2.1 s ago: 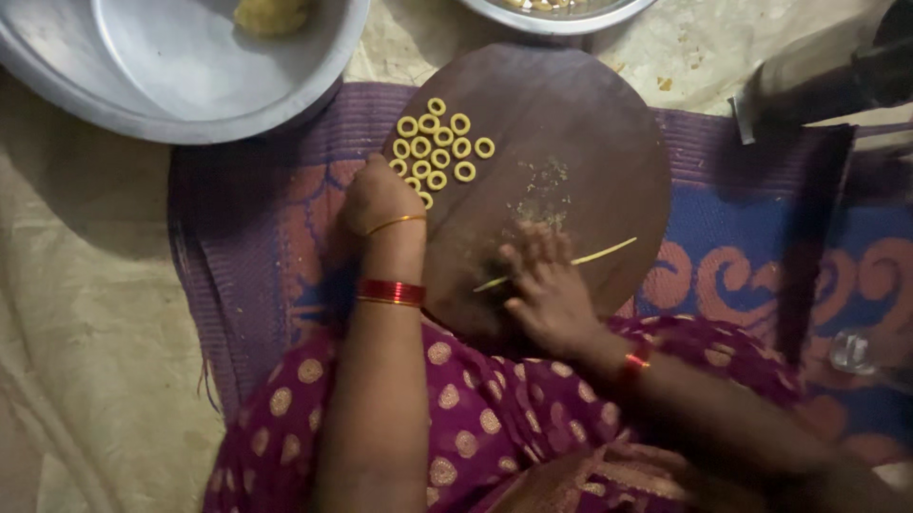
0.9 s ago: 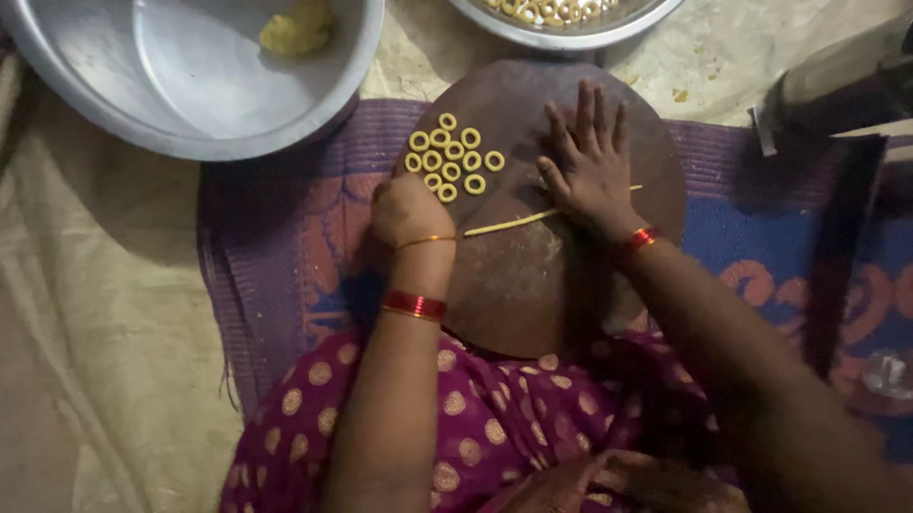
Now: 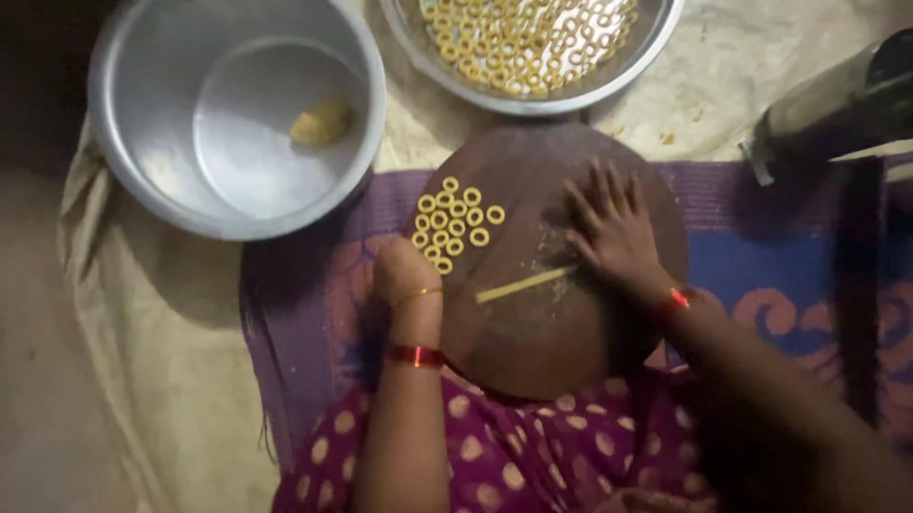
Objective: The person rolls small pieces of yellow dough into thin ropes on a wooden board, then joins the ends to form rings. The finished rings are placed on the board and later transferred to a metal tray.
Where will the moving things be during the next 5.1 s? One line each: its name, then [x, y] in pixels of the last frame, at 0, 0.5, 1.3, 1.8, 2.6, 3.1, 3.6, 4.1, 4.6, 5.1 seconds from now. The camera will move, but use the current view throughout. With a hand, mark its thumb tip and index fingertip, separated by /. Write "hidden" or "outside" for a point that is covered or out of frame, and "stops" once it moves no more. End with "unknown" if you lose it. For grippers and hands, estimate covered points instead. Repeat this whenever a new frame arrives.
thin yellow dough rope: [556, 274] [559, 289] [564, 296] [562, 299] [562, 301] [556, 259] [561, 308] [557, 307] [554, 285] [559, 299]
left hand: [401, 242]/[409, 249] [397, 244]/[404, 250] [399, 239]/[407, 242] [403, 241]/[408, 244] [406, 241]/[412, 242] [407, 238]/[414, 242] [407, 239]/[412, 242] [403, 237]/[408, 240] [396, 239]/[402, 246] [480, 261]/[480, 262]
right hand: [566, 234]/[567, 182] [572, 244]/[571, 196] [542, 303]/[533, 253] [543, 316]/[543, 256] [520, 336]/[517, 276] [468, 249]/[468, 196] [476, 358]/[467, 302] [467, 366]/[462, 307] [446, 316]/[439, 267] [646, 244]/[611, 228]

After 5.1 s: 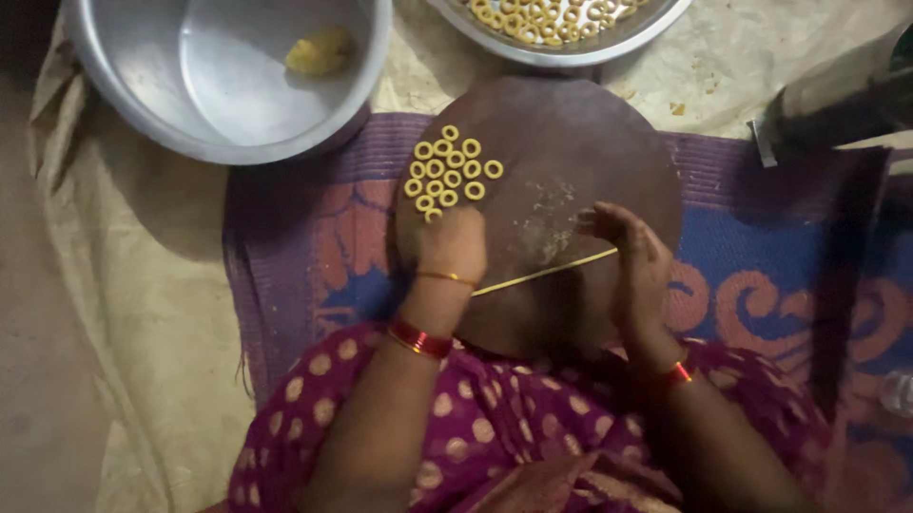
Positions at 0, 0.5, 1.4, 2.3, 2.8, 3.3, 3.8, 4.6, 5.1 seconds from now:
thin yellow dough rope: [542, 274] [580, 264] [568, 233] [588, 224] [594, 241] [599, 241] [589, 246] stops
yellow dough ring: hidden hidden hidden hidden hidden hidden [554, 211] [561, 220] [503, 202]
left hand: [467, 227]/[468, 228] [505, 260]/[503, 262] [538, 235]/[543, 228] [551, 216]/[555, 213] [554, 209]/[559, 199] [554, 221]/[561, 202] [550, 211]/[556, 207] [567, 223]/[563, 218] [503, 204]/[502, 200]
right hand: [630, 222]/[598, 203] [574, 244]/[567, 222] [571, 236]/[566, 229] [571, 229]/[569, 213] [565, 231]/[567, 218] [566, 227]/[568, 223] [592, 215]/[586, 218] [608, 203]/[599, 205] [604, 203]/[597, 206]

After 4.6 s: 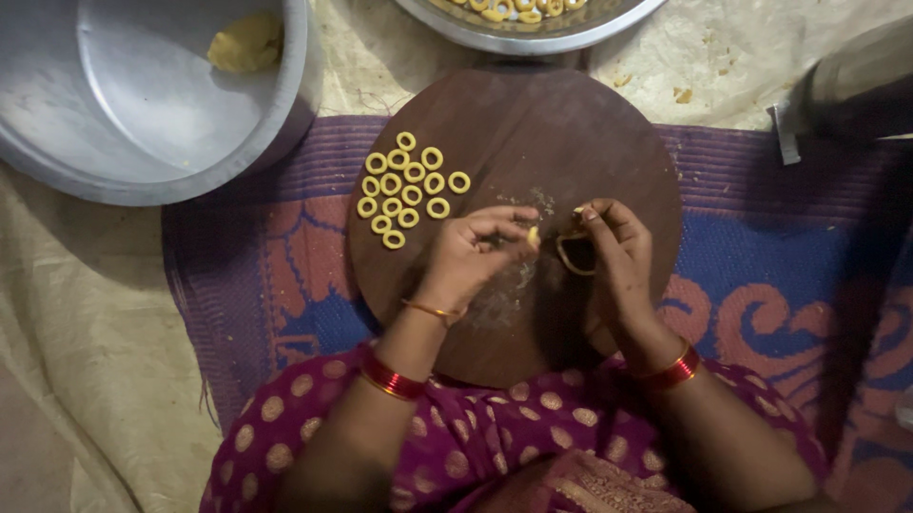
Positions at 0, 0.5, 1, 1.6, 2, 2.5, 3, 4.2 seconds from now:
thin yellow dough rope: [568, 262] [568, 260] [566, 258] [558, 250] [562, 235] [561, 235] [555, 245] [568, 232]
yellow dough ring: [532, 237] [468, 214] stops
left hand: [536, 245]/[533, 238] [466, 219]/[465, 215] [488, 216]/[481, 209] [507, 233]/[511, 215] [515, 245]/[521, 245] [521, 246]/[530, 244] [517, 235]/[517, 223] [510, 227]/[516, 218]
right hand: [589, 211]/[579, 213] [585, 211]/[577, 214] [591, 212]/[561, 218] [533, 256]/[541, 232] [553, 234]/[548, 216] [553, 230]/[560, 217] [542, 242]/[545, 218] [571, 222]/[567, 222]

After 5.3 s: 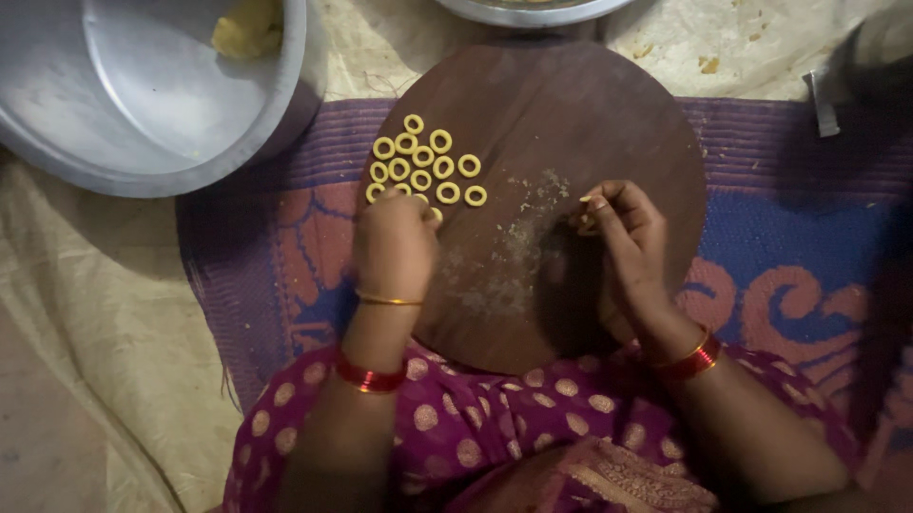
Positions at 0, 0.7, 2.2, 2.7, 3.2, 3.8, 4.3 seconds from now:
thin yellow dough rope: [588, 214] [580, 209] [576, 225] [562, 227] [567, 212] stops
left hand: [433, 216]/[426, 219] [445, 220]/[428, 194] [548, 223]/[534, 210] [518, 220]/[523, 213] [533, 242]/[544, 251] [539, 242]/[538, 251] [527, 225]/[535, 221]
right hand: [595, 199]/[589, 198] [583, 206]/[576, 201] [564, 230]/[547, 217] [556, 235]/[553, 211] [564, 219]/[563, 202] [570, 213]/[569, 196] [571, 215]/[572, 183]

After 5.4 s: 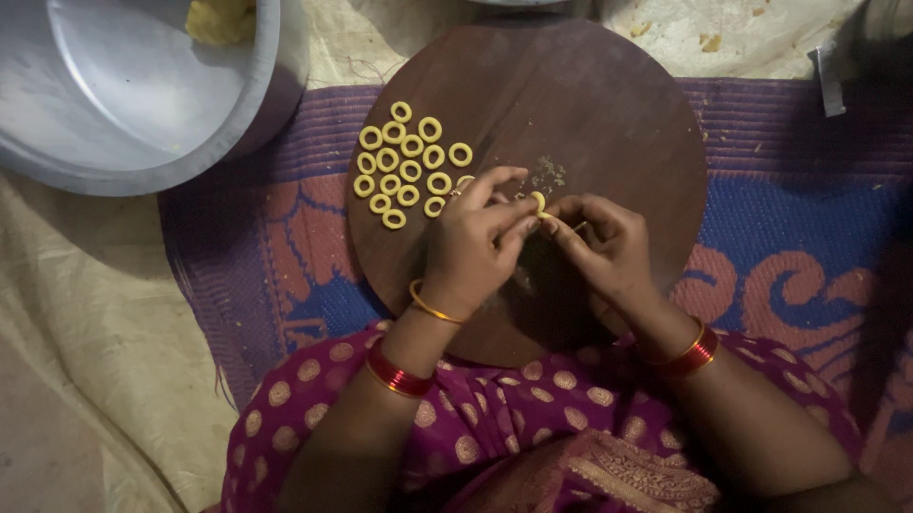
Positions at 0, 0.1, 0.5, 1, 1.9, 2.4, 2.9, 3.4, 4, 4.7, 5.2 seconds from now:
thin yellow dough rope: [559, 224] [559, 224] [571, 211] [595, 205] [598, 200] [598, 204] [599, 203] [599, 202] [601, 202] [567, 194] [549, 216]
yellow dough ring: [536, 202] [537, 205] [537, 213] [543, 221] [418, 214] [366, 211] [367, 204] [366, 204] [368, 205] [360, 208] [360, 208]
left hand: [533, 220]/[539, 197] [536, 225]/[536, 203] [536, 230]/[534, 218] [531, 223]/[543, 223] [406, 170]/[398, 162] [361, 201]/[349, 205] [369, 201]/[356, 207] [370, 202]/[352, 200] [358, 198]/[354, 194] [436, 179]/[438, 164] [523, 216]/[525, 193]
right hand: [553, 225]/[549, 213] [555, 225]/[549, 214] [578, 210]/[571, 209] [617, 183]/[606, 184] [620, 181]/[608, 178] [621, 179]/[609, 179] [618, 183]/[610, 180] [620, 183]/[610, 178] [621, 182]/[611, 178] [581, 204]/[567, 187] [567, 221]/[556, 194]

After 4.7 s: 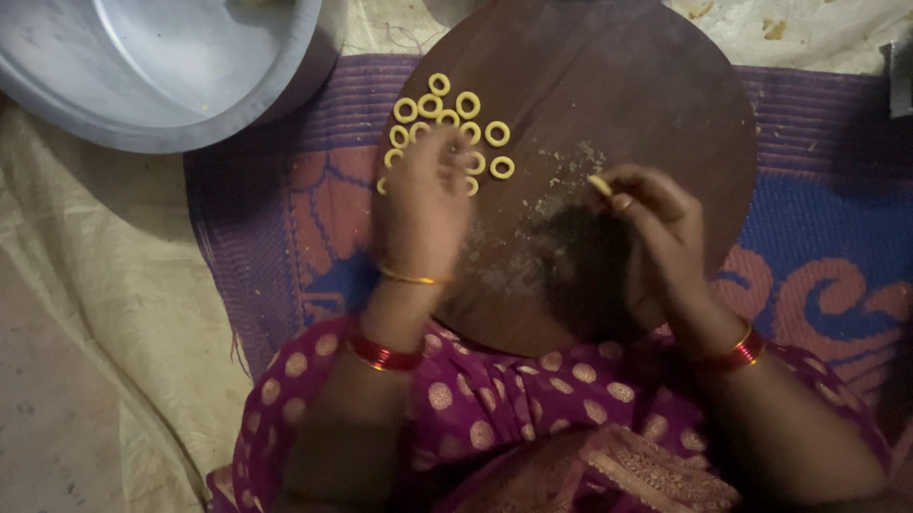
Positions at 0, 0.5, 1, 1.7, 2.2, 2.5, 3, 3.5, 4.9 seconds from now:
thin yellow dough rope: [603, 187] [582, 208] [578, 203] [584, 208] [576, 203] [586, 210] [586, 211] [628, 188] [627, 191]
yellow dough ring: hidden hidden hidden hidden hidden [558, 189] [571, 195] [564, 201] [435, 217]
left hand: [466, 163]/[469, 148] [555, 207]/[558, 182] [550, 211]/[558, 213] [570, 238]/[572, 230] [556, 210]/[568, 205] [555, 207]/[562, 193] [566, 212]/[570, 189] [563, 202]/[570, 195] [426, 213]/[423, 215]
right hand: [617, 197]/[604, 179] [602, 214]/[593, 186] [592, 210]/[584, 193] [601, 208]/[588, 179] [589, 211]/[590, 195] [583, 218]/[585, 201] [585, 220]/[586, 204] [637, 186]/[648, 165] [640, 184]/[639, 170]

